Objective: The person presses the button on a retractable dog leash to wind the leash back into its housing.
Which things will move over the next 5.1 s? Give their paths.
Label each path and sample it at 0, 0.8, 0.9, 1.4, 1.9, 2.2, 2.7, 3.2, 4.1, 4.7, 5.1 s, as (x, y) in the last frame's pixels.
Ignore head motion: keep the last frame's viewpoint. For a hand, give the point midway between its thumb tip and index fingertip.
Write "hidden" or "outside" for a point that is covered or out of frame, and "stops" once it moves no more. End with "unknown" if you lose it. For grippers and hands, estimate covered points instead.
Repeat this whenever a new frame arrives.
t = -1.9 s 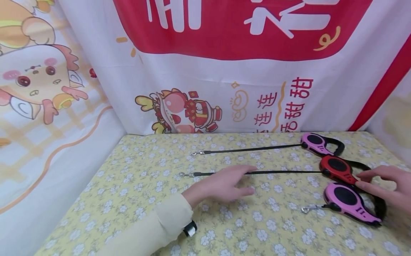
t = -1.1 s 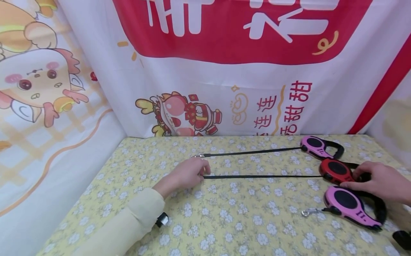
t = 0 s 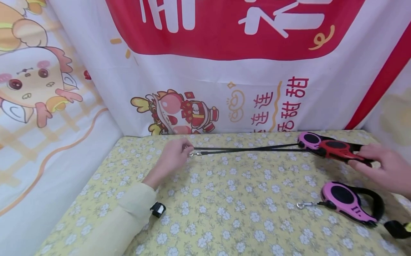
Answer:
red retractable dog leash: (339, 149) (331, 132) (330, 129) (335, 125) (334, 125) (333, 124) (332, 124) (329, 126) (325, 128) stops
left hand: (190, 147) (178, 131) (177, 130) (178, 130) (177, 129) (179, 128) (180, 128) (180, 129) (184, 130) (187, 132) (188, 133)
right hand: (346, 164) (333, 145) (333, 146) (342, 140) (341, 140) (340, 141) (338, 139) (334, 140) (333, 143) stops

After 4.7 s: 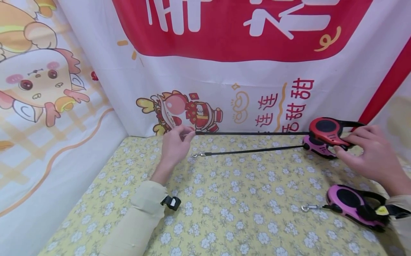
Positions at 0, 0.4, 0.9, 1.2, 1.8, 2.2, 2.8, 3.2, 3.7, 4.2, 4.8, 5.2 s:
left hand: (191, 133) (192, 133) (194, 135) (194, 136) (196, 138) (197, 139) stops

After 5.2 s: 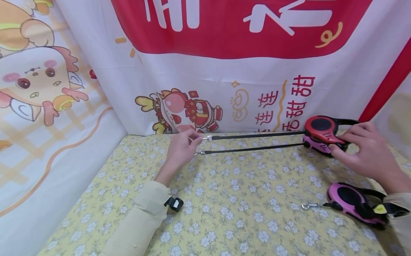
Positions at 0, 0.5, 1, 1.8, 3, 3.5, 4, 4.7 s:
red retractable dog leash: (324, 130) (324, 130) (324, 130) (320, 131) (317, 132) (316, 132) (312, 133) (309, 134)
right hand: (333, 145) (332, 145) (332, 145) (329, 145) (326, 146) (325, 146) (321, 147) (318, 148)

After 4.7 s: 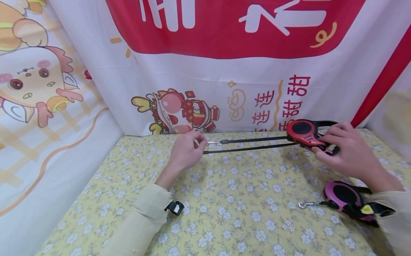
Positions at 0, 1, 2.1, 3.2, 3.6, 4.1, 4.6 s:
red retractable dog leash: (305, 134) (303, 134) (301, 135) (299, 136) (298, 137) stops
left hand: (203, 142) (207, 141) (209, 143) (212, 145) stops
right hand: (313, 147) (311, 148) (309, 150) (307, 150) (306, 151) stops

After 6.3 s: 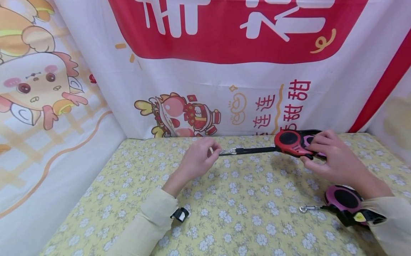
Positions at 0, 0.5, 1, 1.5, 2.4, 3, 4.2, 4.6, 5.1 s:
red retractable dog leash: (292, 144) (290, 144) (289, 145) (288, 144) (285, 145) (283, 145) (273, 149) stops
left hand: (218, 150) (218, 151) (219, 150) (220, 151) (222, 153) (223, 153) (227, 155) stops
right hand: (300, 157) (298, 159) (297, 159) (296, 159) (293, 159) (291, 160) (280, 163) stops

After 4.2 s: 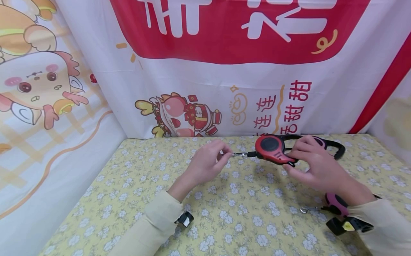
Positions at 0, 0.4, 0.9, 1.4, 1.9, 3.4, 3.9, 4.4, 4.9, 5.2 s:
red retractable dog leash: (274, 149) (273, 149) (273, 148) (281, 142) (309, 144) (331, 170) stops
left hand: (228, 155) (228, 155) (228, 154) (232, 156) (253, 155) (235, 153) (215, 153) (213, 154) (206, 158) (202, 158)
right hand: (281, 164) (280, 163) (280, 161) (290, 158) (316, 157) (324, 149) (318, 150) stops

